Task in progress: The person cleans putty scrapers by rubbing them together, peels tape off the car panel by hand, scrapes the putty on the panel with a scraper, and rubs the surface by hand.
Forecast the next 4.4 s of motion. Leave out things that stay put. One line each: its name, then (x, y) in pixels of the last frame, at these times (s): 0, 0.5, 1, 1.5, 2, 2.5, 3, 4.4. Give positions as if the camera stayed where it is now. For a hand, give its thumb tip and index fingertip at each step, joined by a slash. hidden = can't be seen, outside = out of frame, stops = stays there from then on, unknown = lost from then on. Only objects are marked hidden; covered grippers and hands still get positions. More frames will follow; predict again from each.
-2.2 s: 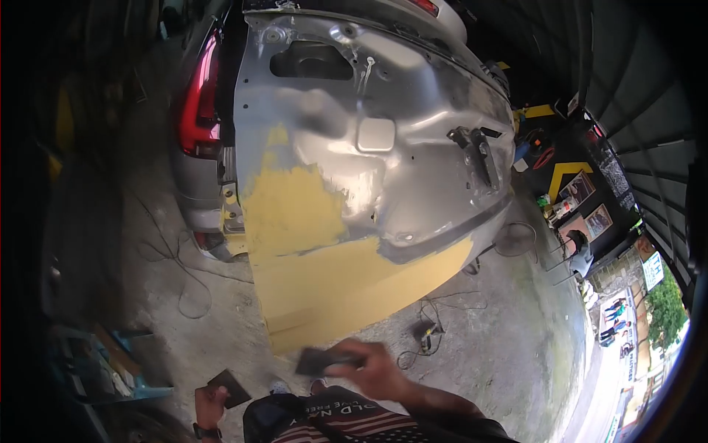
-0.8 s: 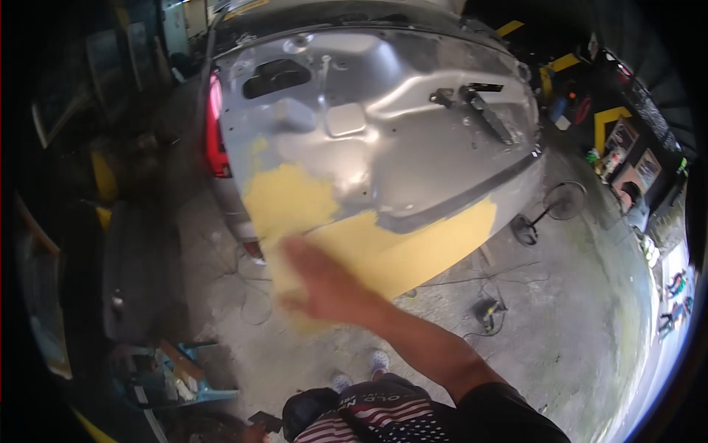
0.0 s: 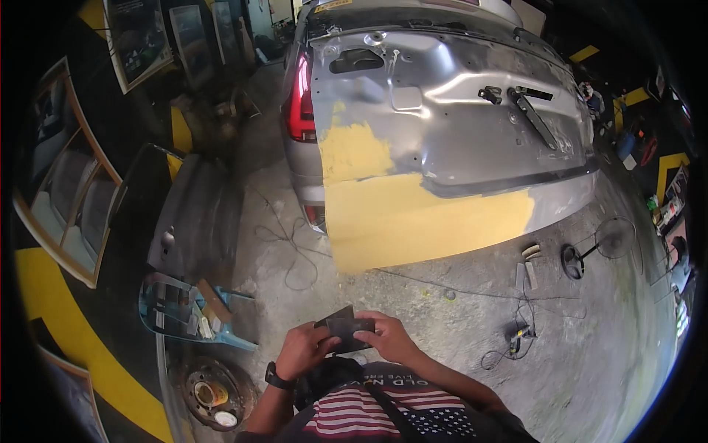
smaller gray metal putty scraper: (336, 326) (342, 325) (271, 268) (267, 251) (263, 248) (249, 250) (271, 257) (430, 344)
larger dark metal putty scraper: (353, 334) (407, 287) (335, 167) (327, 163) (345, 194) (315, 200) (280, 260) (443, 352)
left hand: (339, 343)/(328, 341) (347, 337)/(339, 335) (273, 278)/(267, 278) (266, 261)/(260, 260) (263, 258)/(256, 257) (249, 258)/(242, 256) (268, 264)/(267, 269) (307, 244)/(307, 242)
right hand: (356, 336)/(356, 325) (410, 292)/(419, 275) (355, 170)/(347, 161) (338, 168)/(335, 159) (346, 188)/(350, 187) (319, 196)/(330, 194) (283, 259)/(282, 257) (458, 350)/(456, 338)

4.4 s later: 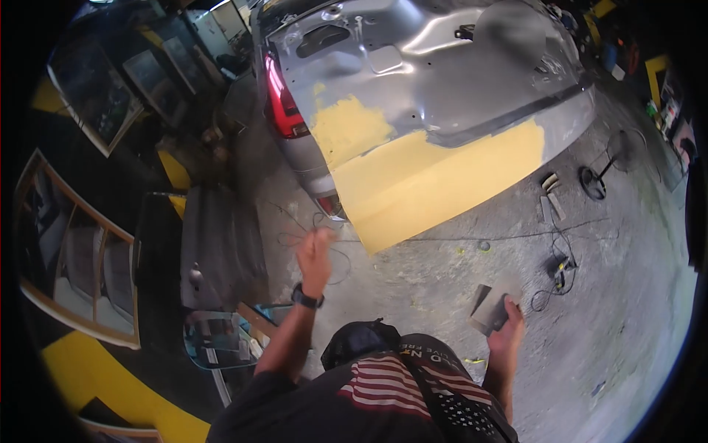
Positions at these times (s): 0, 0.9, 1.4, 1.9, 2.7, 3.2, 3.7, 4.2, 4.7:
smaller gray metal putty scraper: (481, 301) (296, 281) (275, 241) stops
larger dark metal putty scraper: (496, 307) (430, 225) (361, 247) (350, 238) (344, 229) (340, 226) (337, 214) (307, 234) (366, 260)
left hand: (329, 237)/(329, 234) (290, 277)/(290, 269) (271, 236)/(274, 232) (274, 245)/(278, 241) stops
right hand: (510, 301)/(505, 289) (435, 230)/(435, 211) (355, 253)/(363, 243) (349, 247)/(351, 242) (340, 237)/(344, 233) (338, 231)/(340, 226) (335, 222)/(336, 216) (308, 239)/(314, 235) (358, 270)/(357, 264)

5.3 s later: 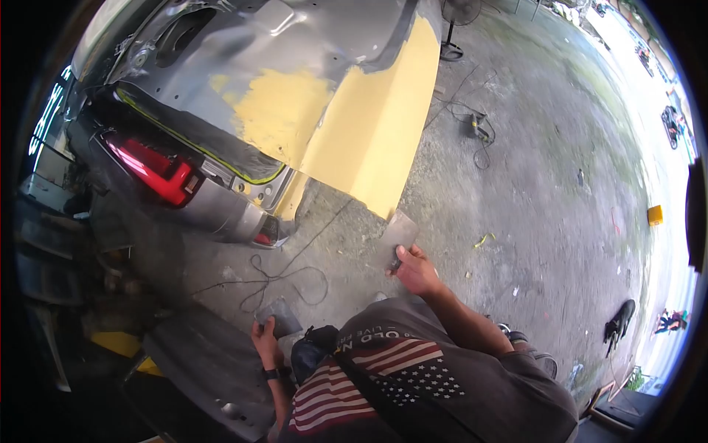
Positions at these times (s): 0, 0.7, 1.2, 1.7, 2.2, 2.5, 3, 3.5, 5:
larger dark metal putty scraper: (395, 239) (393, 238) (388, 229) (385, 223) (379, 218) (378, 222) (471, 241) (422, 237) (391, 224)
right hand: (401, 249)/(393, 244) (398, 246)/(389, 242) (395, 237)/(385, 233) (394, 230)/(385, 227) (389, 224)/(378, 227) (390, 229)/(378, 231) (468, 247)/(470, 247) (428, 250)/(428, 243) (388, 234)/(392, 226)

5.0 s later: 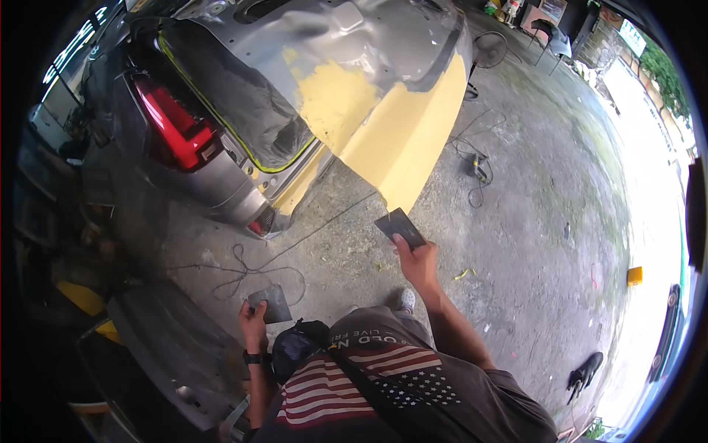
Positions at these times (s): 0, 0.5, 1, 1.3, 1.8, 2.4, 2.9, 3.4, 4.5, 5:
smaller gray metal putty scraper: (270, 305) (267, 306) (271, 298) (267, 297) (272, 274) (267, 224) (276, 218) stops
larger dark metal putty scraper: (399, 229) (393, 260) (415, 258) (425, 242) (434, 235) (390, 239) (384, 236) (382, 235) (385, 217) (402, 209)
left hand: (263, 303)/(261, 298) (261, 304)/(259, 300) (265, 296)/(263, 291) (259, 296)/(258, 290) (265, 272)/(265, 268) (263, 219)/(264, 217) (274, 214)/(274, 213) (277, 213)/(278, 213) stops
right hand: (396, 237)/(399, 232) (396, 266)/(400, 260) (416, 271)/(415, 265) (430, 253)/(435, 238) (434, 246)/(434, 234) (396, 244)/(392, 239) (394, 241)/(390, 232) (392, 241)/(389, 228) (394, 224)/(388, 215) (410, 220)/(403, 212)

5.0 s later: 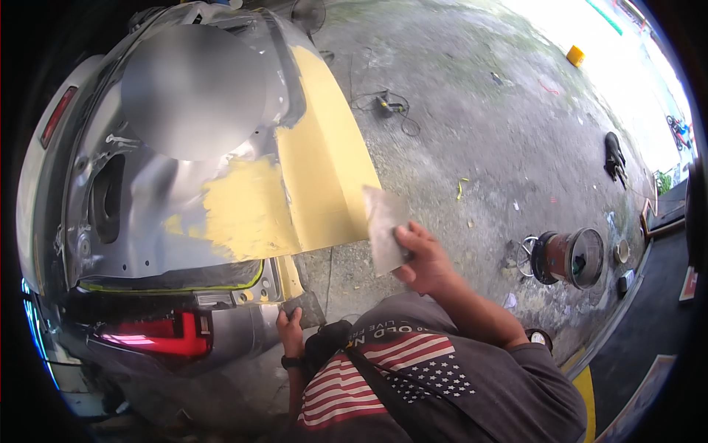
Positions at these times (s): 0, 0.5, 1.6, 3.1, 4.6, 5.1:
larger dark metal putty scraper: (386, 229) (471, 232) (395, 241) (374, 258) (378, 236) (370, 234)
left hand: (297, 309)/(297, 311) (299, 307)/(296, 311) (296, 308)/(295, 308) (301, 301)/(297, 296) stops
right hand: (401, 232)/(388, 230) (475, 237)/(473, 233) (403, 243)/(396, 230) (385, 280)/(398, 226) (393, 273)/(399, 213) (386, 275)/(392, 213)

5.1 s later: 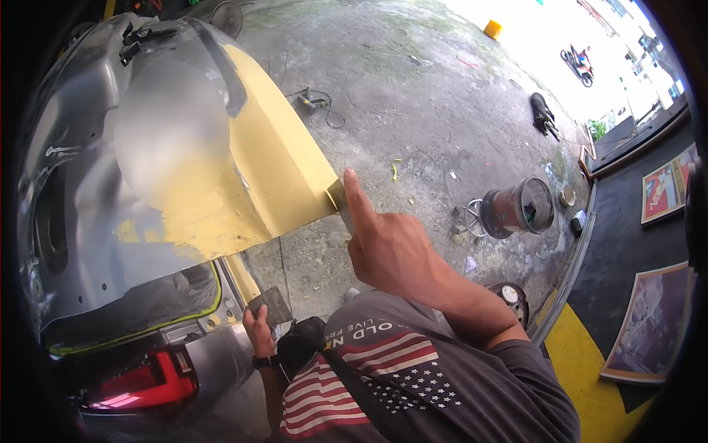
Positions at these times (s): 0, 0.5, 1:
right hand: (365, 241)/(358, 175) (361, 239)/(349, 175) (354, 224)/(339, 170)

